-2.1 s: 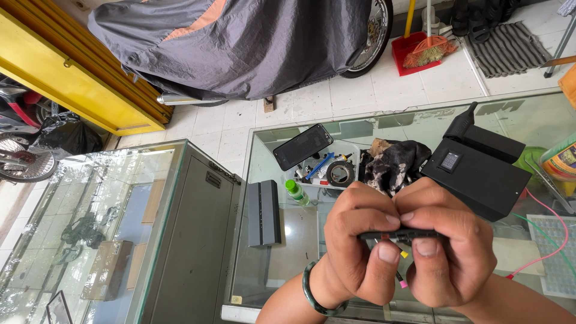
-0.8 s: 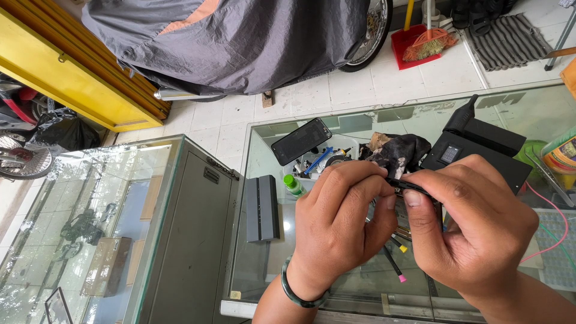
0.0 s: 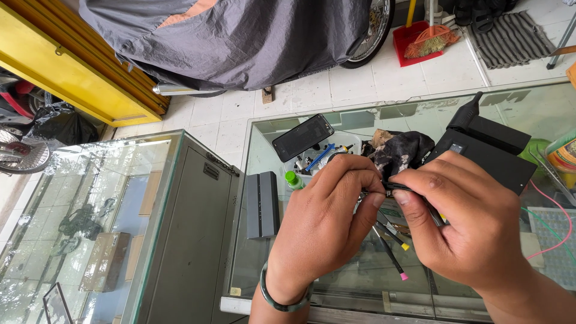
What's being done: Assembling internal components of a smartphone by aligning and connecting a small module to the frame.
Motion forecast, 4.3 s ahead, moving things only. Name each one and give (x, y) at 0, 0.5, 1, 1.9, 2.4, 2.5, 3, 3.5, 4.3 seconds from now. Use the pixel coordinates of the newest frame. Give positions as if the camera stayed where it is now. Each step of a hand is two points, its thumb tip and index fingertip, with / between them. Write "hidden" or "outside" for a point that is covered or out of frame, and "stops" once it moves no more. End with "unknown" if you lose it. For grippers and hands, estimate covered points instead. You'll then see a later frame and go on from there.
opened smartphone with exposed battery: (396, 193) (399, 217) (427, 247) (424, 269) (425, 271) (425, 271) (426, 268) (425, 267) (429, 274)
left hand: (375, 191)/(374, 187) (365, 203)/(380, 196) (391, 221)/(395, 184) (400, 238)/(403, 235) (404, 245)/(401, 245) (405, 243)/(401, 246) (407, 245)/(409, 241) (406, 246)/(418, 235) (412, 247)/(419, 244)
right hand: (404, 186)/(393, 183) (417, 193)/(404, 187) (441, 184)/(423, 179) (444, 225)/(422, 210) (444, 228)/(425, 217) (446, 228)/(426, 217) (452, 234)/(429, 217) (458, 237)/(430, 218) (472, 234)/(429, 226)

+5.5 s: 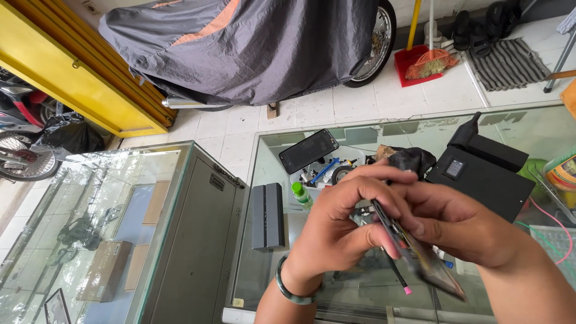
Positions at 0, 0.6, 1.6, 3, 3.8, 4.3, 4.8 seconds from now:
opened smartphone with exposed battery: (416, 252) (418, 225) (425, 235) (425, 238) (426, 235) (391, 208) (387, 227)
left hand: (397, 244)/(390, 215) (411, 261)/(410, 249) (408, 255)/(420, 263) (412, 266)/(421, 273) (414, 264)/(420, 267) (391, 215)/(380, 207) (390, 235)/(383, 227)
right hand: (410, 220)/(398, 230) (444, 278)/(453, 246) (455, 282)/(446, 271) (456, 289)/(447, 278) (441, 283)/(445, 277) (396, 212)/(396, 206) (396, 233)/(399, 228)

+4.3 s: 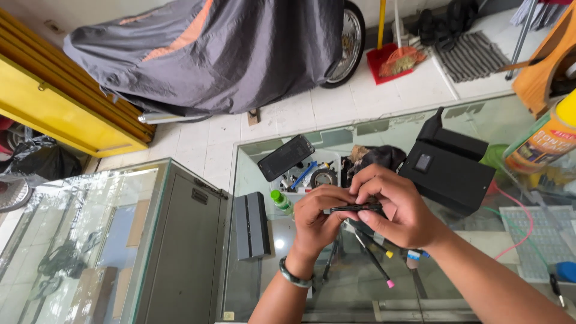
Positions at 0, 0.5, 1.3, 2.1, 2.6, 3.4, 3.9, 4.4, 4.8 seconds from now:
opened smartphone with exposed battery: (358, 206) (359, 225) (364, 212) (361, 204) (369, 207) (364, 208) (364, 207) (363, 207) (367, 223)
left hand: (358, 213)/(348, 206) (361, 232)/(354, 225) (361, 219)/(358, 210) (354, 202)/(355, 201) (358, 205)/(362, 206) (355, 208)/(362, 209) (355, 208)/(361, 212) (354, 208)/(361, 216) (357, 228)/(367, 239)
right hand: (362, 209)/(363, 204) (368, 229)/(371, 224) (369, 213)/(371, 205) (364, 204)/(371, 202) (368, 209)/(373, 207) (367, 214)/(372, 213) (364, 214)/(369, 215) (363, 214)/(367, 219) (373, 246)/(380, 237)

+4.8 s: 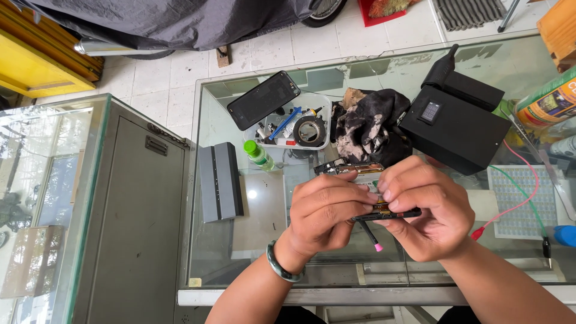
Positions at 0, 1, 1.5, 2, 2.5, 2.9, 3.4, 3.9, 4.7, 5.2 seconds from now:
opened smartphone with exposed battery: (374, 190) (374, 200) (374, 197) (377, 196) (379, 202) (379, 202) (379, 202) (380, 202) (361, 188) (360, 185)
left hand: (361, 196)/(374, 211) (345, 233)/(374, 229) (350, 226)/(378, 226) (356, 217)/(380, 222) (344, 233)/(374, 229) (346, 234)/(376, 230) (345, 240)/(378, 231) (355, 224)/(379, 229) (363, 225)/(377, 229) (367, 222)/(380, 226)
right hand: (380, 219)/(389, 207) (398, 245)/(399, 234) (385, 245)/(396, 234) (387, 241)/(392, 231) (380, 253)/(404, 233) (384, 254)/(403, 239) (389, 254)/(404, 248) (387, 252)/(403, 251) (390, 244)/(393, 235) (405, 234)/(392, 232)

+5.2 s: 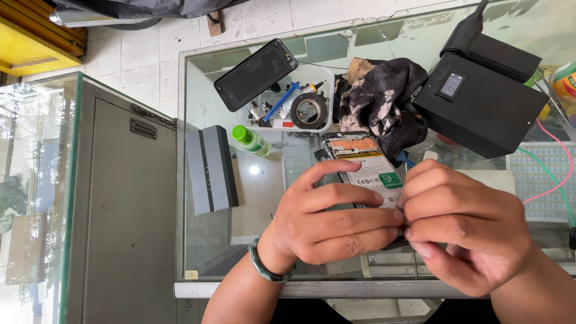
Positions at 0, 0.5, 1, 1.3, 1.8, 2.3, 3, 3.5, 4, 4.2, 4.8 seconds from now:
opened smartphone with exposed battery: (371, 183) (371, 185) (368, 184) (369, 188) (367, 182) (371, 180) (379, 191) (380, 191) (381, 192) (381, 192) (373, 177)
left hand: (380, 230)/(395, 233) (382, 221)/(391, 219) (374, 210)/(385, 209) (358, 222)/(385, 211) (358, 215)/(382, 202) (368, 214)/(380, 213) (364, 222)/(389, 216) (364, 221)/(389, 218) (368, 224)/(390, 220) (368, 222)/(390, 219) (369, 208)/(385, 205)
right hand: (426, 244)/(409, 238) (423, 236)/(411, 230) (413, 220)/(419, 216) (425, 215)/(420, 221) (408, 209)/(420, 217) (413, 230)/(416, 210) (407, 239)/(411, 224) (408, 238)/(406, 224) (406, 242)/(412, 225) (414, 251)/(412, 228) (404, 215)/(400, 214)

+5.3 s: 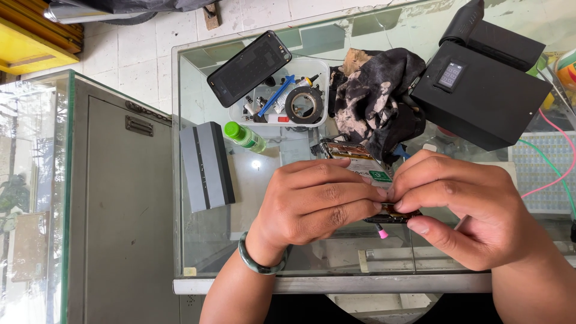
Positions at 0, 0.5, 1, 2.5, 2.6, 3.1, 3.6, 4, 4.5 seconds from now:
opened smartphone with exposed battery: (368, 179) (362, 161) (373, 196) (387, 201) (385, 201) (400, 203) (402, 209) (400, 205) (371, 175)
left hand: (355, 208)/(378, 205) (371, 220)/(382, 215) (239, 124)/(303, 83) (378, 182)/(366, 196) (380, 184)/(365, 195) (398, 207)/(386, 207) (398, 213)/(386, 208) (393, 197)/(386, 200) (349, 151)/(347, 130)
right hand: (416, 221)/(399, 211) (460, 141)/(415, 140) (423, 203)/(384, 183) (410, 187)/(396, 161) (411, 187)/(395, 163) (416, 207)/(394, 190) (418, 214)/(393, 196) (414, 195)/(390, 182) (380, 165)/(369, 147)

